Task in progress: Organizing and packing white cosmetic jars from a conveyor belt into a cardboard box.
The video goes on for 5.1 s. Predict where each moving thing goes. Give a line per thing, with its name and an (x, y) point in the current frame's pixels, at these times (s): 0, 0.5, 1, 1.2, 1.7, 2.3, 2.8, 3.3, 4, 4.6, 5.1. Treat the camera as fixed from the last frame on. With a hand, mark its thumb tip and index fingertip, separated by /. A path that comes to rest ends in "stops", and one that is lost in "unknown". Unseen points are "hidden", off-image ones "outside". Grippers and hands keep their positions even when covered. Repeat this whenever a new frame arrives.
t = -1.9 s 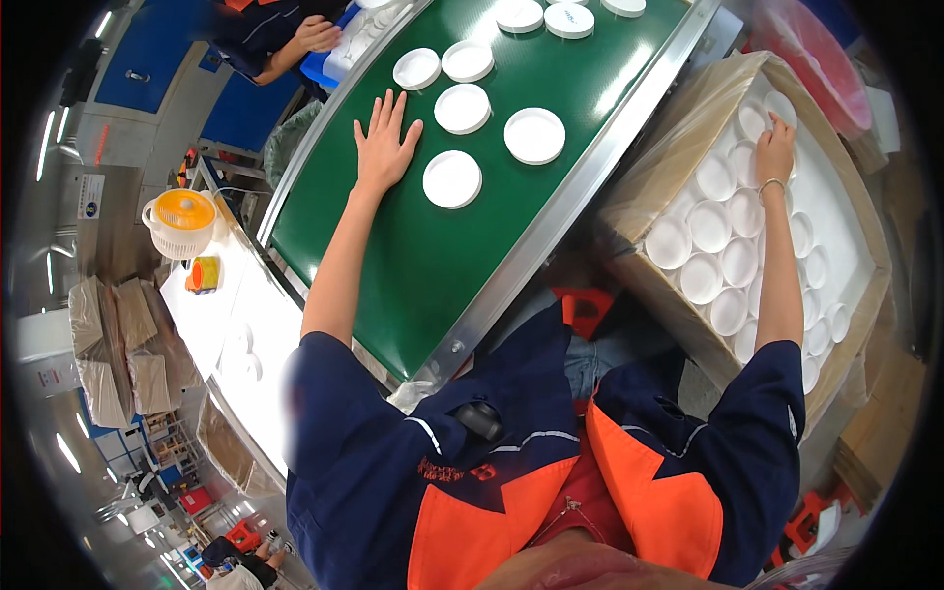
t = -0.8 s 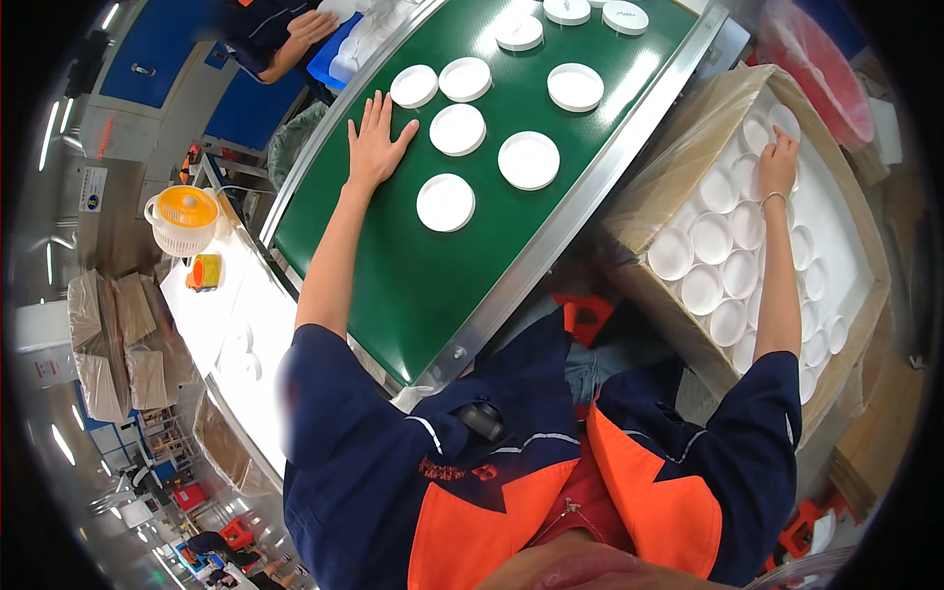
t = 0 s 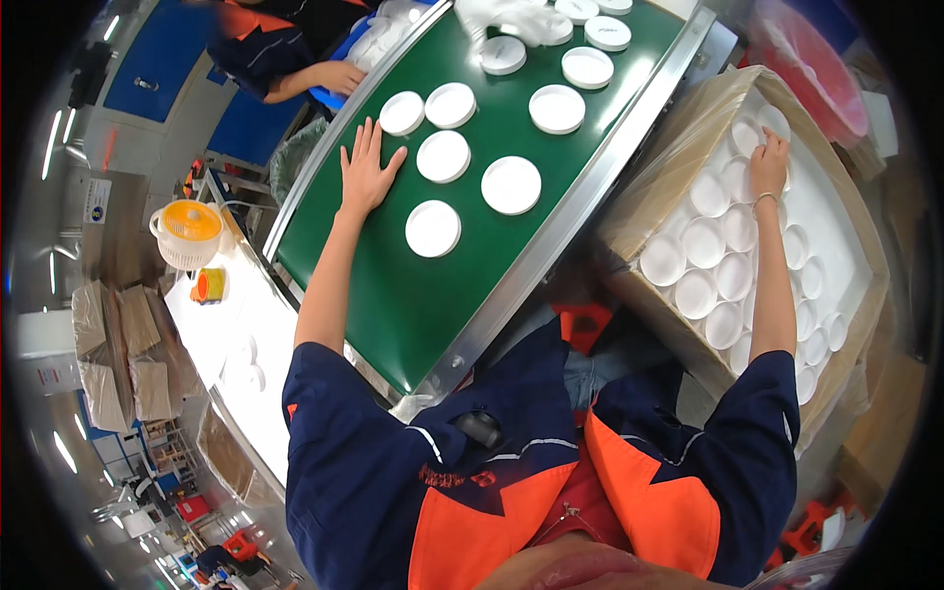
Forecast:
first trio of white jar lids: (426, 165) (426, 165) (426, 165) (426, 165) (426, 165) (381, 217) (371, 295) (369, 306) (392, 200) (410, 199) (623, 336)
single white jar lid: (450, 105) (450, 105) (450, 105) (450, 105) (450, 105) (395, 153) (369, 253) (365, 260) (371, 173) (378, 171) (654, 247)
left hand: (402, 152)/(374, 122) (392, 150)/(363, 118) (394, 152)/(363, 121) (392, 156)/(363, 124) (382, 161)/(349, 129) (385, 183)/(384, 172) (379, 282)/(382, 258) (370, 288)/(387, 280) (396, 185)/(406, 166) (384, 187)/(393, 167) (521, 234)/(557, 211)
right hand: (763, 144)/(763, 126) (755, 146)/(756, 127) (760, 144)/(759, 126) (760, 144)/(759, 126) (758, 146)/(758, 128) (760, 148)/(761, 129) (759, 143)/(759, 124) (759, 154)/(765, 129) (728, 225)/(727, 201) (702, 245)/(697, 221) (687, 268)/(675, 237)

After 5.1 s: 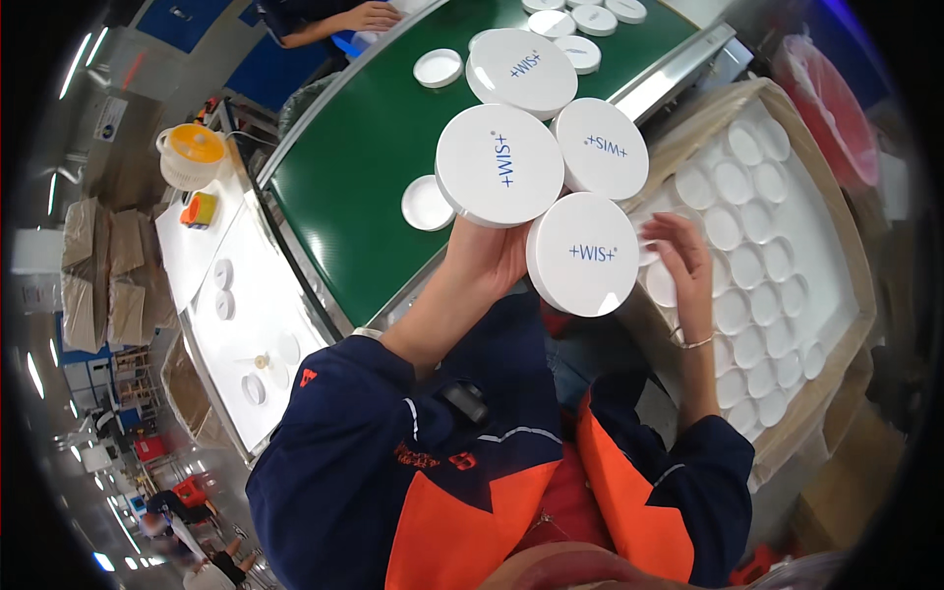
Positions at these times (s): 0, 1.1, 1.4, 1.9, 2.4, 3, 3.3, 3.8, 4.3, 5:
first trio of white jar lids: (534, 165) hidden hidden (600, 203) (632, 200) (748, 235) (808, 268) (839, 262) (824, 284) (811, 282)
single white jar lid: (600, 149) hidden hidden (667, 195) (689, 213) (782, 245) (824, 304) (849, 363) stops
right hand: (663, 246)/(655, 214) (713, 291)/(680, 241) (710, 284)/(680, 236) (717, 294)/(676, 224) (708, 261)/(693, 237) (786, 296)/(777, 279) (815, 333)/(812, 316) (844, 385)/(842, 372) stops

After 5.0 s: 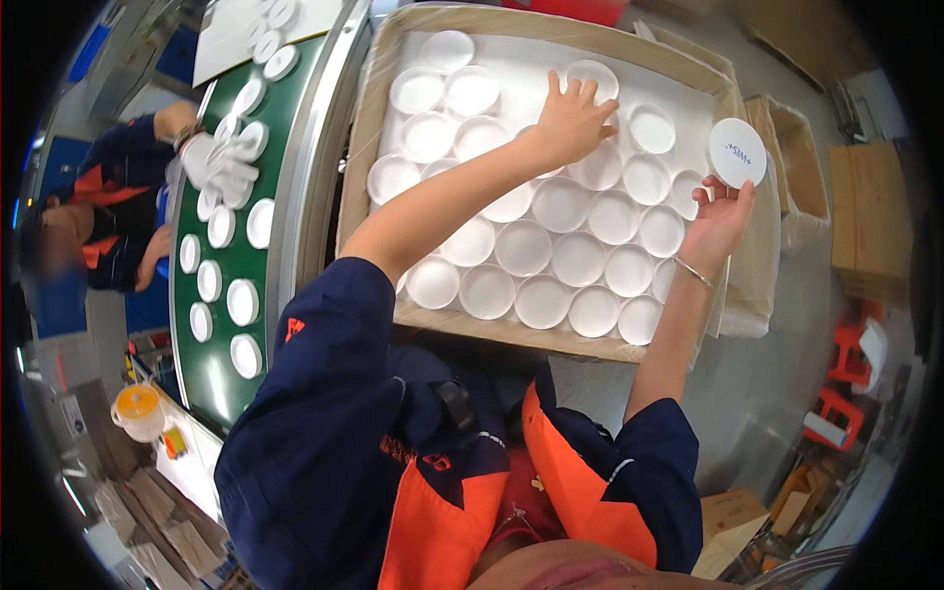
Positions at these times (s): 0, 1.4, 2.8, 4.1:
single white jar lid: (737, 153) (239, 414) (246, 488) hidden
second pair of white jar lids: (243, 327) (243, 327) (243, 327) (260, 408)
left hand: (613, 132)/(612, 105) (242, 437)/(236, 422) (258, 484)/(237, 492) (217, 422)/(197, 413)
right hand: (749, 182)/(732, 169) (236, 397)/(228, 383) (248, 507)/(239, 483) (266, 408)/(251, 399)

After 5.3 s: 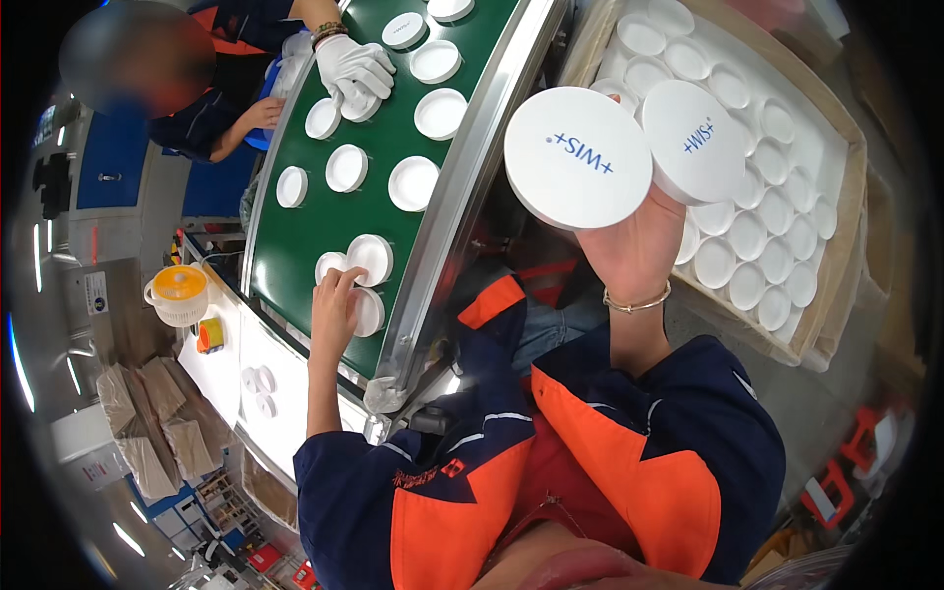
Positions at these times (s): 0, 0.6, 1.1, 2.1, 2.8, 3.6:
second pair of white jar lids: (631, 150) (770, 96) hidden hidden hidden hidden
second trio of white jar lids: (356, 280) (357, 286) (408, 176) (379, 180) (370, 193) (424, 206)
single white jar lid: hidden hidden (481, 185) (431, 190) (427, 201) (715, 34)
left hand: (354, 295)/(361, 269) (351, 300)/(355, 287) (359, 219)/(400, 169) (339, 218)/(378, 157) (332, 241)/(366, 179) (401, 224)/(427, 201)
right hand: (663, 143)/(617, 98) (775, 98)/(784, 89) (838, 155)/(846, 137) (761, 126)/(774, 133) (621, 173)/(574, 147) (716, 52)/(713, 44)

